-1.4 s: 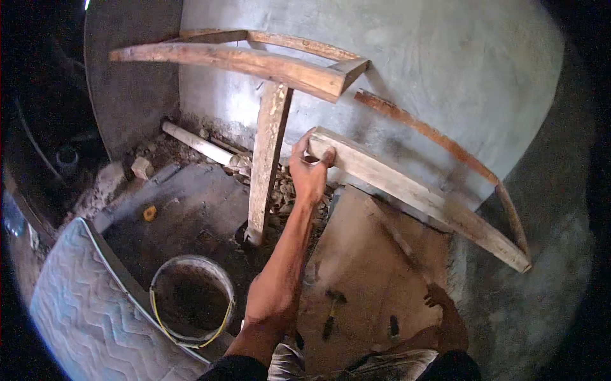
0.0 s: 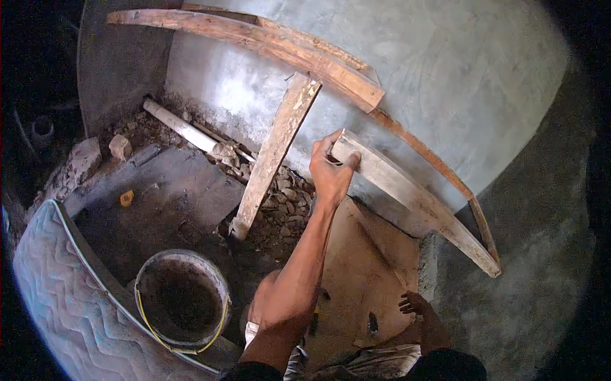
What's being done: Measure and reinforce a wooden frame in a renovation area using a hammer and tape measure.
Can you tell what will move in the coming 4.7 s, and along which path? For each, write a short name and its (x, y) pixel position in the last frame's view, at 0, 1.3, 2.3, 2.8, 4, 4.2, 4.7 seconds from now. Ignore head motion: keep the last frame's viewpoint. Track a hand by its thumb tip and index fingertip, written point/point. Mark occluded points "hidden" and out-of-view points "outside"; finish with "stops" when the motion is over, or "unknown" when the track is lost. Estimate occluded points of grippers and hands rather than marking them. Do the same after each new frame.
left hand: (356, 156)/(344, 136) (358, 154)/(345, 133) (355, 155)/(346, 133) (353, 154)/(344, 135) (343, 152)/(334, 135) stops
right hand: (407, 293)/(402, 296) (409, 291)/(402, 296) (403, 290)/(398, 293) (398, 287)/(393, 289) (395, 282)/(386, 284) (393, 282)/(385, 280) (391, 287)/(385, 283)

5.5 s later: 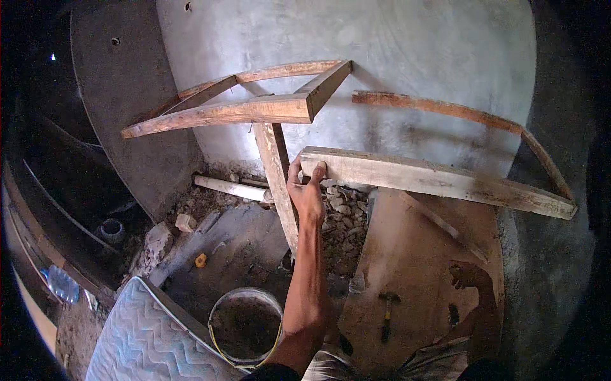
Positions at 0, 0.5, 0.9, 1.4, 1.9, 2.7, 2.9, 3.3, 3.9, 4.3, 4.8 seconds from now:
long pale wooden plank: (445, 180) (436, 179) (437, 180) (433, 179) (431, 179) (448, 180) (444, 180) (445, 180) (434, 183) (443, 181) (443, 180)

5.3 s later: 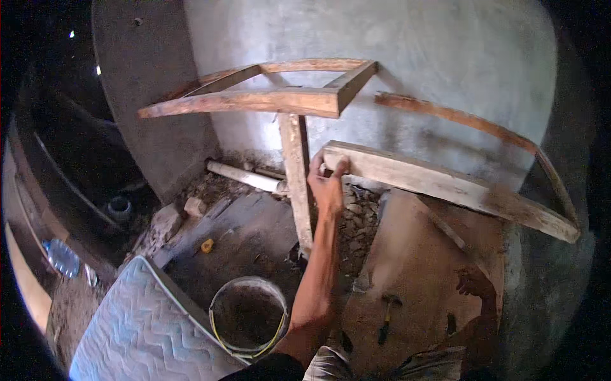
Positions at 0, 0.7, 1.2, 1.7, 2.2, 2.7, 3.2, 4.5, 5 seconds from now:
long pale wooden plank: (460, 189) (457, 186) (456, 187) (460, 189) (461, 189) (458, 188) (454, 189) outside (390, 13)
right hand: (460, 273)/(458, 270) (478, 260)/(475, 254) (475, 262)/(472, 255) (477, 262)/(471, 260) (477, 267)/(472, 261) (477, 263)/(472, 258) (506, 242)/(498, 230) (488, 100)/(449, 117) (496, 41)/(472, 71)

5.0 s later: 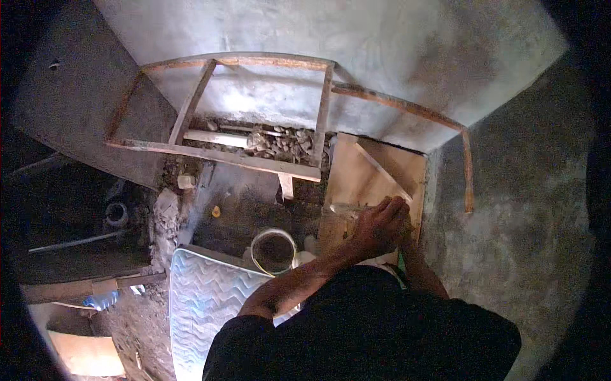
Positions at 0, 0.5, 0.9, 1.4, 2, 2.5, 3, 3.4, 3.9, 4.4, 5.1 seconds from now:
long pale wooden plank: (355, 211) (359, 215) (355, 215) (366, 208) (368, 204) (372, 205) (373, 202) (370, 198) (373, 197) (370, 200) (368, 204)
left hand: (404, 229)/(404, 209) (398, 214)/(400, 202) (403, 211)/(404, 187) (322, 232)/(317, 220) (291, 263)/(288, 265) (290, 253)/(288, 258) (289, 264)/(288, 263) (289, 261)/(291, 255) (295, 259)/(293, 254) (301, 262)/(298, 257) (294, 263)/(289, 257)
right hand: (402, 203)/(389, 192) (419, 185)/(402, 179) (411, 185)/(398, 180) (392, 177)/(395, 177) (386, 177)/(390, 176) (389, 178)/(390, 177) (388, 173)/(390, 175) (386, 167)/(390, 167) (392, 164)/(394, 166) (388, 164)/(392, 169) (388, 174)/(390, 176)

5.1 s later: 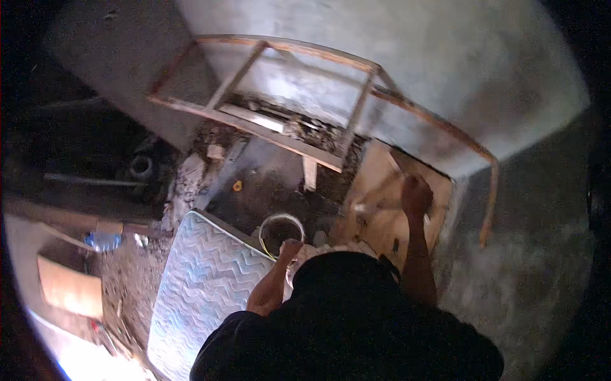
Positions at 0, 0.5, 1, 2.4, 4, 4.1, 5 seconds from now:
long pale wooden plank: (385, 204) (392, 208) (391, 205) (388, 196) (419, 224) (424, 227) (461, 250)
left hand: (300, 252)/(297, 245) (302, 247)/(302, 245) (310, 246)/(309, 248) (302, 240)/(304, 243) (295, 238)/(293, 241) (295, 237)/(294, 240) (338, 259)/(329, 262)
right hand: (410, 178)/(412, 181) (412, 182)/(414, 186) (418, 184)/(419, 192) (411, 172)/(414, 181) (438, 245)/(445, 225) (446, 247)/(452, 227) (498, 263)/(497, 249)

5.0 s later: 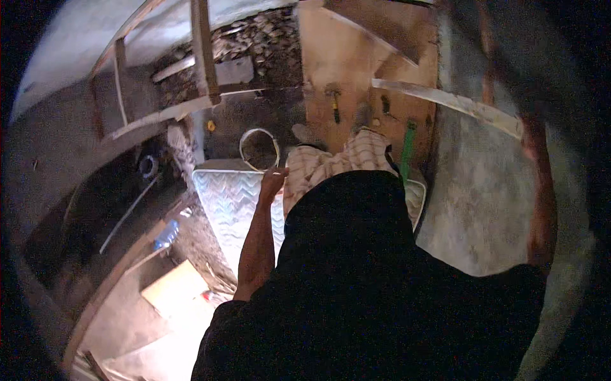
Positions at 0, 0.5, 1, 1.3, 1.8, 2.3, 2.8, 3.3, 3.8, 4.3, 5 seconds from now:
long pale wooden plank: (456, 103) (407, 100) stops
yellow tape measure: (211, 126) (211, 126) (211, 126) (211, 126) (211, 126) (211, 126) (229, 131) (208, 182) (203, 212) (180, 193) (128, 188)
left hand: (282, 174)/(280, 177) (279, 151)/(283, 150) (180, 246)/(180, 226) (230, 235)/(234, 232) (298, 219)/(304, 221) (253, 202)/(261, 206) (264, 208)/(271, 209) (231, 200)/(239, 194) (204, 214)/(208, 205) (180, 199)/(184, 187) (122, 184)/(125, 184)
right hand: (517, 125)/(512, 104) (411, 77)/(406, 45) (306, 136)/(310, 130) (237, 142)/(244, 135) (217, 122)/(221, 118) (216, 131)/(210, 129) (233, 127)/(226, 128) (209, 184)/(212, 185) (204, 214)/(191, 205) (175, 191)/(181, 183) (321, 68)/(313, 51)

